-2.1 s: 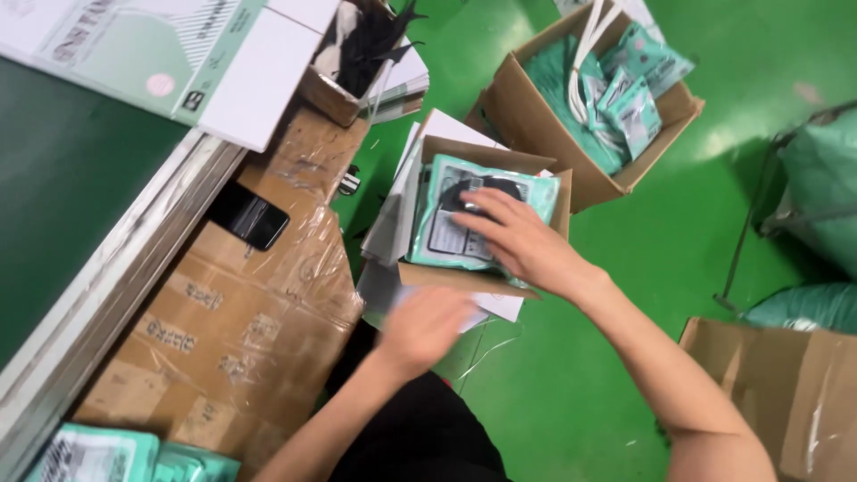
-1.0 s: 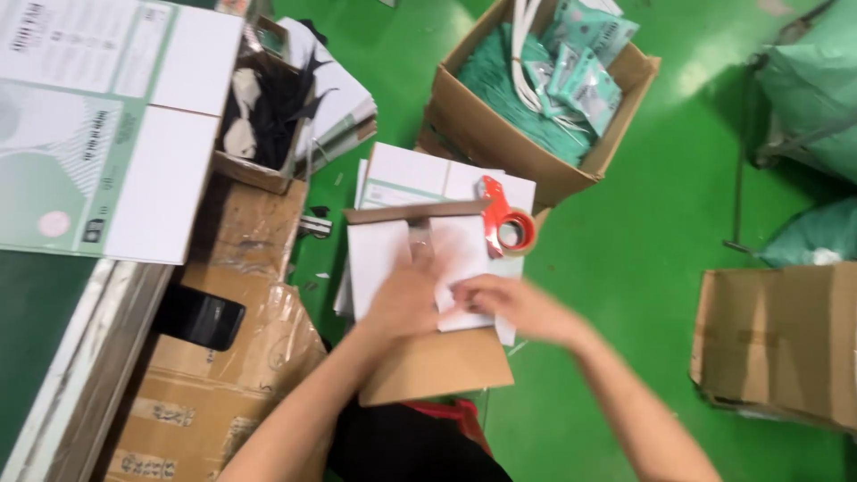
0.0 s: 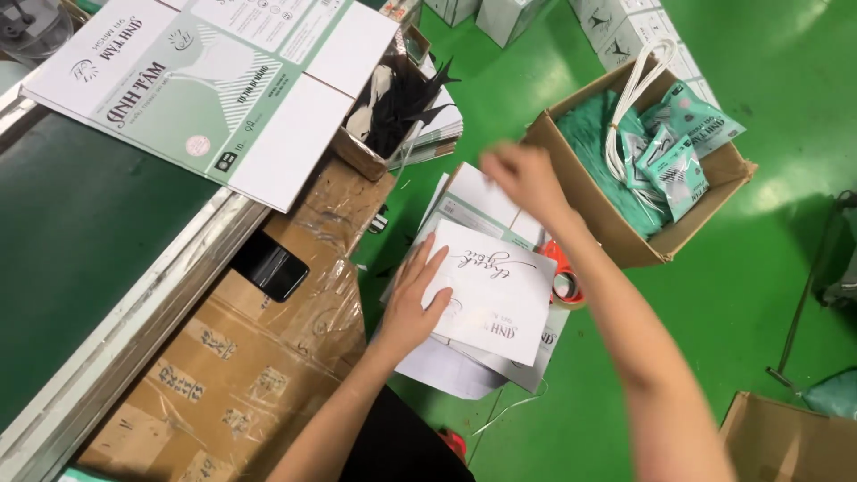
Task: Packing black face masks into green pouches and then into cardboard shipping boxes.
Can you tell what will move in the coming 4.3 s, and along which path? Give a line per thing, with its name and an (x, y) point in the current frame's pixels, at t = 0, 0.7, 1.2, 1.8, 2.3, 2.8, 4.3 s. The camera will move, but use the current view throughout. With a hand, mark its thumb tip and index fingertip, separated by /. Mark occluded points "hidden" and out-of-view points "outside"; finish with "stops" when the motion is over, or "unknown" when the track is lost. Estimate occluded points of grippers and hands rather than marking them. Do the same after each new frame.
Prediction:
white thank-you cardboard box: (485, 292) (481, 293) (481, 293) (481, 293) (481, 293) (464, 280) hidden
red tape dispenser: (562, 277) (562, 277) (557, 238) (569, 291) (542, 308) (513, 272) (554, 265)
left hand: (447, 294)/(443, 250) (442, 286)/(438, 244) (440, 284)/(437, 250) (465, 290)/(461, 260) (422, 263)/(421, 269) (478, 295)/(421, 213) (441, 222)/(426, 188)
right hand: (491, 172)/(490, 166) (482, 265)/(487, 258) (550, 262)/(561, 255) (613, 287)/(592, 281) (573, 305)/(570, 302) (540, 271)/(542, 274) (597, 268)/(578, 243)

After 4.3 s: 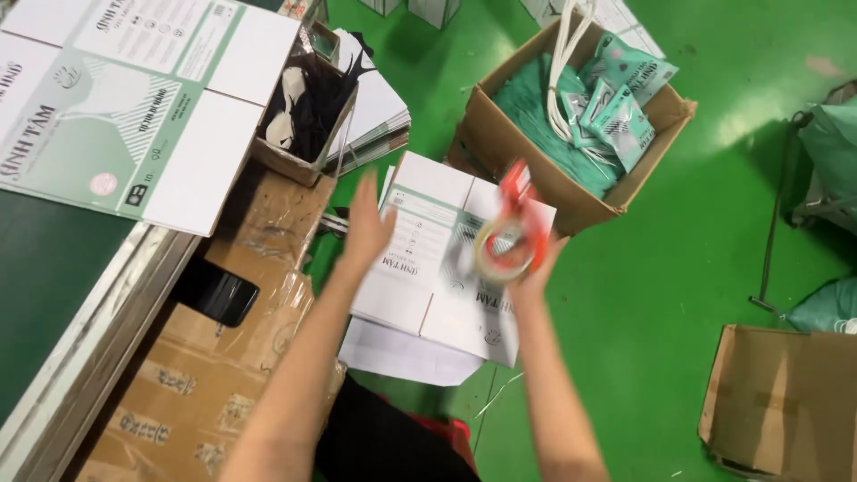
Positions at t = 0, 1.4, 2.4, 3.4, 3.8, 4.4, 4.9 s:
red tape dispenser: (510, 230) (504, 249) hidden (522, 204) (531, 237) (485, 244) (508, 216)
white and green cardboard box: (442, 257) (443, 240) (459, 225) (441, 230) (404, 259) (461, 263) (419, 234)
left hand: (391, 204)/(371, 171) (418, 187)/(402, 173) (402, 263)/(403, 238) (392, 243)/(396, 206) (442, 205)/(445, 225) (398, 262)/(388, 246) (384, 266)/(372, 183)
right hand: (552, 227)/(532, 205) (471, 291)/(465, 246) (505, 210)/(526, 167) (565, 197)/(544, 207) (565, 233)/(546, 220) (494, 225)/(492, 224) (530, 223)/(537, 219)

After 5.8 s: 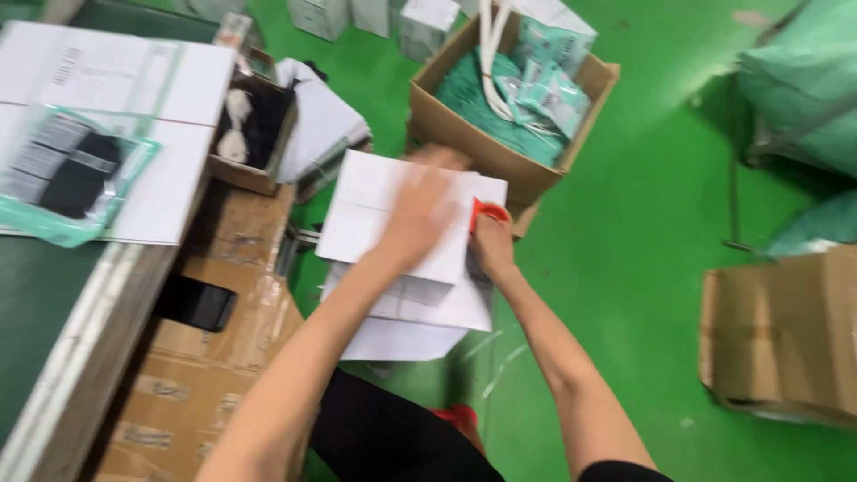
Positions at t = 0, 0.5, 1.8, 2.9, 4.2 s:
red tape dispenser: (490, 221) hidden hidden (424, 369) (424, 369)
white and green cardboard box: (398, 221) (378, 177) (377, 296) stops
stack of black face masks: hidden hidden outside (156, 432) outside
left hand: (443, 202)/(443, 180) (271, 244)/(298, 225) outside (190, 455)/(81, 428) outside
right hand: (469, 227)/(474, 219) (485, 238)/(471, 236) (276, 363)/(246, 315) (183, 464)/(128, 374) outside

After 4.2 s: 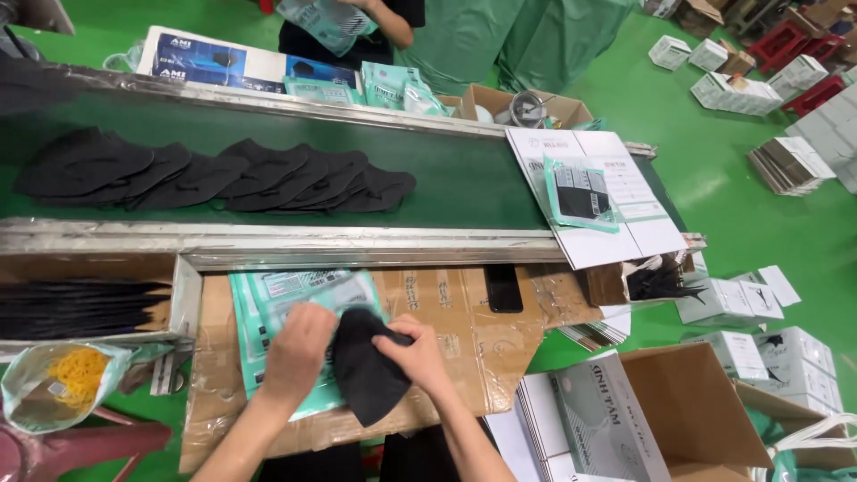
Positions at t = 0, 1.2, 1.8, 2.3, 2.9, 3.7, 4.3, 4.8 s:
stack of black face masks: (368, 364) (435, 350) (446, 379) (448, 390) (457, 385) (438, 298) stops
green mask pouch: (319, 305) (438, 355) (459, 379) (459, 386) (478, 374) (449, 295) stops
stack of black face masks: hidden hidden hidden hidden hidden (365, 176) (431, 350) (424, 361)
left hand: (326, 325)/(327, 320) (436, 374)/(436, 348) (417, 348)/(417, 344) (434, 355)/(431, 352) (456, 350)/(444, 313) (353, 199)/(368, 168) (421, 389)/(393, 314) (421, 389)/(406, 321)
right hand: (376, 344)/(378, 337) (454, 369)/(457, 351) (508, 342)/(509, 341) (495, 353)/(492, 349) (505, 351)/(510, 339) (464, 326)/(471, 300) (420, 377)/(455, 308) (424, 386)/(461, 307)

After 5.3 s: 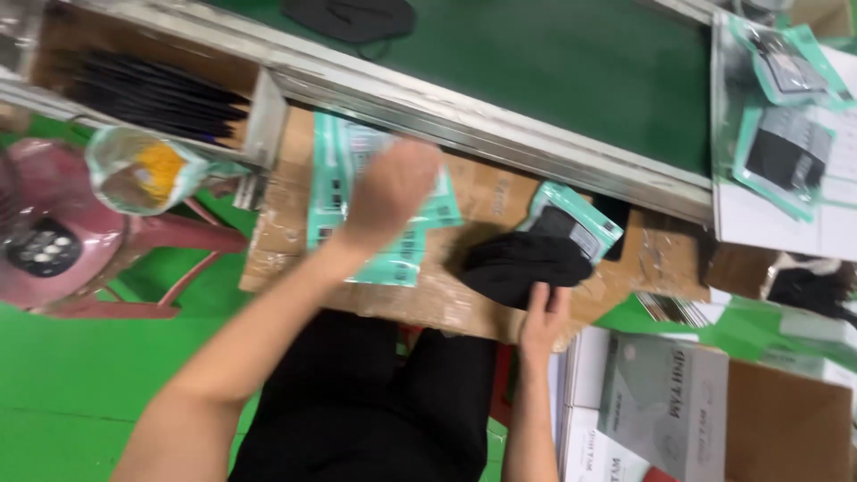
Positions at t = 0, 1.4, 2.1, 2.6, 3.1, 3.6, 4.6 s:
stack of black face masks: (525, 268) (446, 214) (477, 254) (509, 199) (497, 273) (472, 321) (488, 219)
green mask pouch: (395, 181) (379, 159) (480, 177) (472, 195) (516, 267) (490, 309) (508, 222)
stack of black face masks: hidden hidden hidden hidden (346, 6) (346, 6) outside
left hand: (428, 172)/(436, 146) (401, 195)/(412, 184) (425, 233)/(405, 195) (482, 290)/(484, 274) (468, 252)/(473, 240) (473, 267)/(467, 268) (443, 47)/outside
right hand: (534, 280)/(541, 264) (479, 212)/(475, 194) (489, 245)/(502, 225) (491, 267)/(489, 268) (535, 286)/(562, 262) (557, 284)/(558, 271) outside

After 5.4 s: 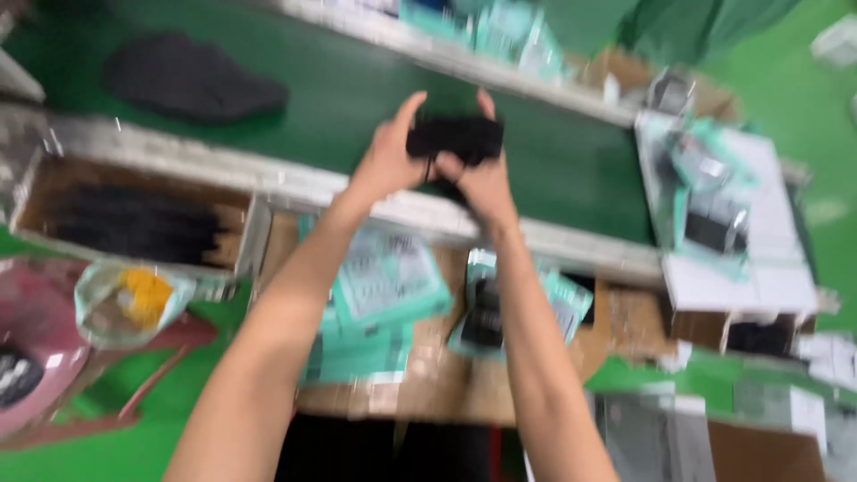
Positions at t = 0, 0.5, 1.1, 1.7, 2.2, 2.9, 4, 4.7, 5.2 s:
green mask pouch: (566, 305) (566, 305) (566, 305) (566, 305) (566, 305) (566, 305) (531, 310) outside outside
green mask pouch: (495, 305) (495, 305) (495, 305) (495, 305) (495, 305) (495, 305) (510, 308) outside outside
stack of black face masks: (455, 139) (515, 265) (423, 333) (443, 304) (475, 288) (499, 386) (536, 336) (641, 454) outside
green mask pouch: (391, 278) (385, 262) (398, 272) (382, 260) (453, 277) (496, 370) (536, 336) outside outside
stack of black face masks: hidden hidden hidden (265, 126) (265, 126) (265, 126) (265, 126) (313, 105) hidden
left hand: (445, 153)/(421, 86) (398, 308)/(401, 301) (385, 283)/(384, 282) (405, 321)/(394, 305) (481, 420)/(487, 415) (450, 336)/(452, 331) (508, 337)/(486, 296) (273, 129)/(288, 99) unknown
right hand: (440, 157)/(479, 96) (524, 260)/(510, 250) (428, 307)/(439, 305) (454, 306)/(492, 285) (481, 338)/(479, 323) (546, 357)/(548, 345) (534, 357)/(592, 327) outside/(716, 462) outside

